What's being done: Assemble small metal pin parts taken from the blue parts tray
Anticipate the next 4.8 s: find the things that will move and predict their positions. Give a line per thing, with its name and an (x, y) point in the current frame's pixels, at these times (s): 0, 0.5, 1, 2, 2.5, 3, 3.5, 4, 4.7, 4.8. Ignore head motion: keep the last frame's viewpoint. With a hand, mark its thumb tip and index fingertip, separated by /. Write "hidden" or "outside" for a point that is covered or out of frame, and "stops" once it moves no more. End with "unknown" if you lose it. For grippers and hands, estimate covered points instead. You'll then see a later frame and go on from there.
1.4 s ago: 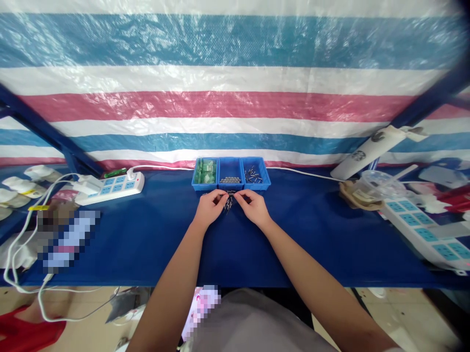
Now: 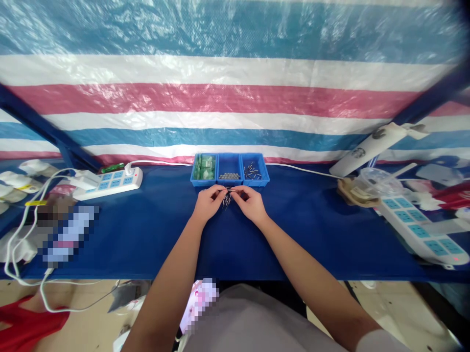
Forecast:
small black and metal pin: (229, 190) (230, 189) (230, 189) (229, 191) (231, 192) (230, 192) (243, 180) hidden hidden hidden
right hand: (232, 193)/(231, 190) (234, 192)/(232, 191) (233, 192)/(232, 190) (231, 195)/(228, 191) (233, 192)/(232, 191) (232, 192)/(232, 196) (245, 182)/(243, 180) (238, 193)/(234, 189) stops

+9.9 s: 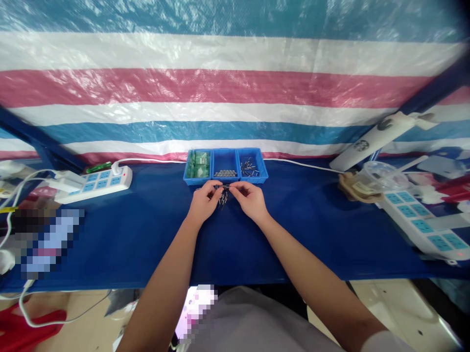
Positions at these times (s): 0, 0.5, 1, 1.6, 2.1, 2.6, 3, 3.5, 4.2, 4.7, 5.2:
left hand: (221, 189)/(221, 185) (221, 190)/(221, 193) (221, 189)/(221, 193) (221, 189)/(221, 193) (223, 190)/(222, 191) (225, 192)/(224, 191) (222, 190)/(222, 197) (222, 190)/(222, 197) (222, 190)/(223, 198) (222, 190)/(223, 194) (225, 192)/(224, 191)
right hand: (230, 188)/(230, 187) (229, 189)/(228, 187) (228, 190)/(228, 187) (228, 190)/(227, 188) (229, 189)/(228, 189) (229, 189)/(227, 192) (227, 191)/(226, 188) (228, 192)/(226, 193) (227, 191)/(226, 191) (226, 191)/(226, 191) (229, 189)/(227, 198)

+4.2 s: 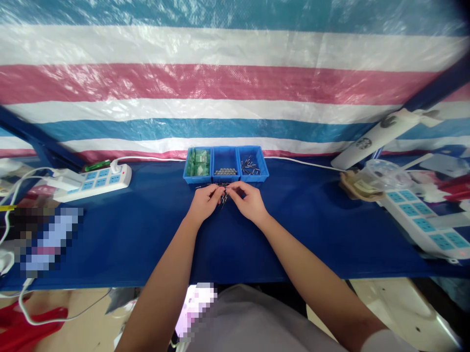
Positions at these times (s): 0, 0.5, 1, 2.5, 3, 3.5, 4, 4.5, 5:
small black and metal pin: (225, 187) (225, 187) (227, 187) (226, 187) (225, 187) (228, 184) (246, 173) hidden hidden
right hand: (228, 189)/(227, 190) (227, 190)/(226, 190) (230, 187)/(228, 197) (229, 189)/(228, 188) (229, 188)/(228, 190) (232, 182)/(231, 194) (245, 174)/(243, 170) (229, 194)/(223, 193) (229, 197)/(223, 196)

